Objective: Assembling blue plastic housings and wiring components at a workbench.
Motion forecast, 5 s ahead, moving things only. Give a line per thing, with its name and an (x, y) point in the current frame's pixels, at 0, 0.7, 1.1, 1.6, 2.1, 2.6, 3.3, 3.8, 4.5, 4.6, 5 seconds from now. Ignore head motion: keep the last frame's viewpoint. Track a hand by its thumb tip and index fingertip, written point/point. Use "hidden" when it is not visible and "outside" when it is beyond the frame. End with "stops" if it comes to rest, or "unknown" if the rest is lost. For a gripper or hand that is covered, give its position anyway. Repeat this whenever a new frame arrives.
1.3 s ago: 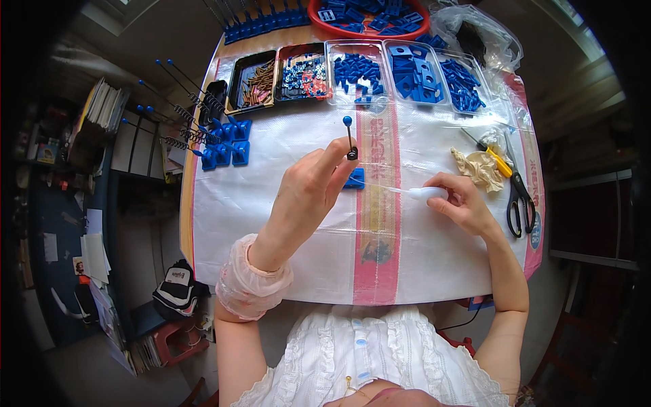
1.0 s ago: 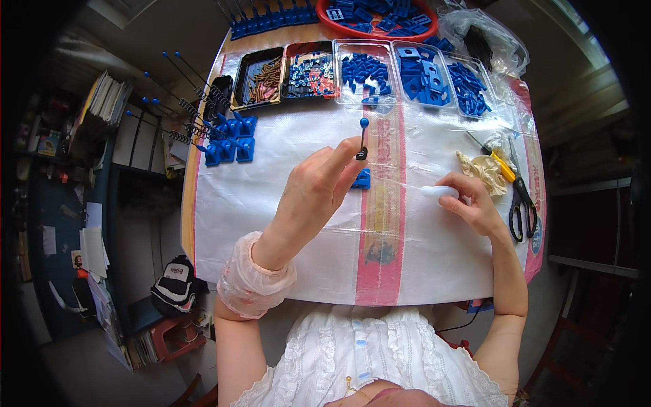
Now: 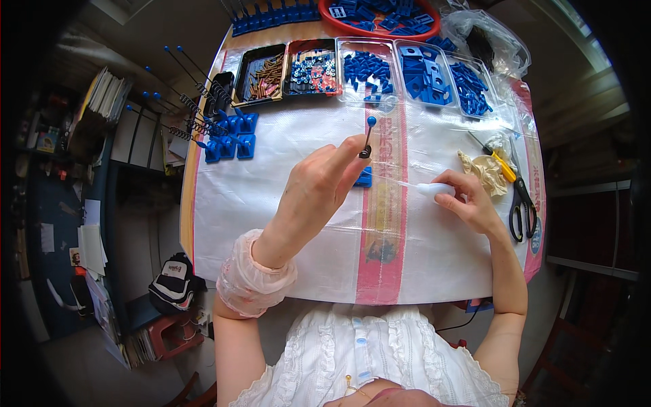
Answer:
small white glue bottle: (436, 189) (437, 193) (438, 190) (458, 178) (474, 146) (445, 134) stops
right hand: (437, 199)/(435, 190) (438, 202)/(436, 193) (440, 199)/(437, 190) (459, 186)/(455, 176) (468, 154)/(469, 141) (442, 143)/(451, 134) (444, 167)/(446, 162) (366, 168)/(367, 159) stops

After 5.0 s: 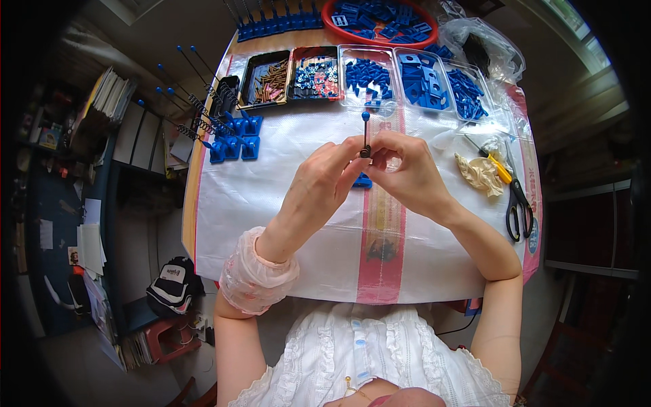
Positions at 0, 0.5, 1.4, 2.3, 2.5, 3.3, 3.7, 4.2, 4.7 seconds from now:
left hand: (365, 161)/(364, 147) (365, 158)/(360, 148) (358, 161)/(348, 138) (340, 141)/(325, 130) (340, 143)/(324, 130) (349, 151)/(342, 144) (350, 153)/(352, 147) (348, 177)/(354, 160) (360, 184)/(360, 163)

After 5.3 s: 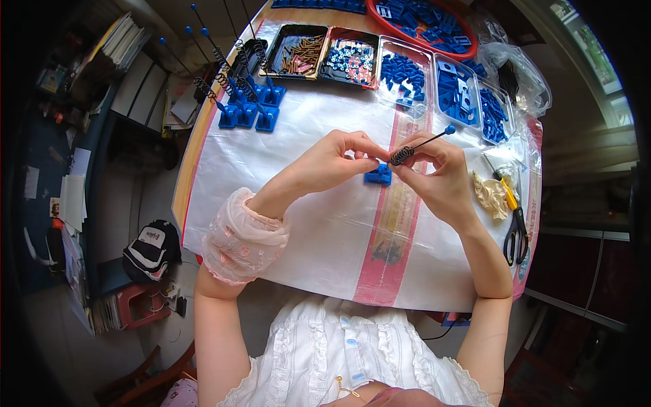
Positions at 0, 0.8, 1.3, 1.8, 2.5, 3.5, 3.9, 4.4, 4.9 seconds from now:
black spring rod with blue tip: (406, 154) (405, 153) (409, 152) (421, 157) (429, 157) stops
left hand: (376, 167)/(390, 160) (365, 174)/(374, 157) (367, 183)/(371, 163) (376, 180)/(371, 163) (378, 178)/(371, 163) stops
right hand: (395, 165)/(396, 157) (395, 168)/(394, 157) (395, 167)/(394, 146) (401, 172)/(400, 140) (404, 172)/(402, 143) (404, 174)/(400, 160) (403, 174)/(403, 164) stops

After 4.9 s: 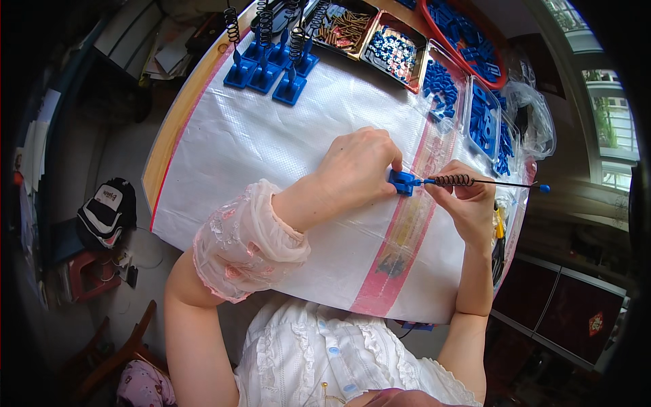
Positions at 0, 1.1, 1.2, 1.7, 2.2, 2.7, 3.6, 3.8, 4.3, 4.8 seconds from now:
blue plastic base: (401, 182) (401, 183) (402, 183) (402, 183) (402, 184) (415, 193) stops
left hand: (402, 186)/(392, 169) (402, 188)/(392, 169) (402, 187)/(392, 169) (401, 187)/(392, 169) (401, 188)/(393, 169) (446, 196)/(469, 179) (442, 190)/(461, 176) stops

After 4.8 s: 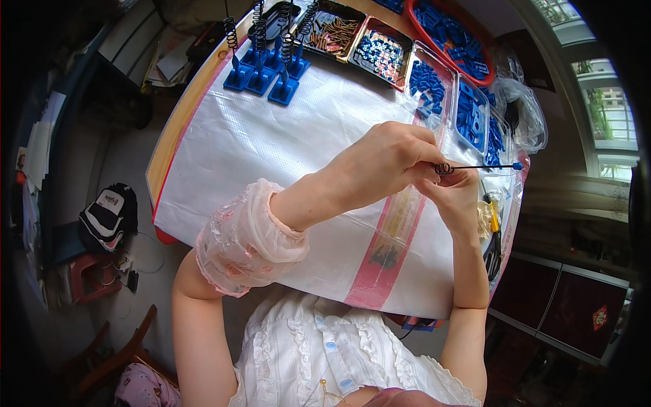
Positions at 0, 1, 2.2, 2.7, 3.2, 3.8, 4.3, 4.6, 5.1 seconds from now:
black spring rod with blue tip: (449, 169) (447, 167) (447, 164) (436, 164) (425, 159) stops
left hand: (428, 173)/(442, 161) (425, 171)/(440, 160) (428, 170)/(439, 157) (423, 169)/(438, 162) (416, 168)/(429, 161) stops

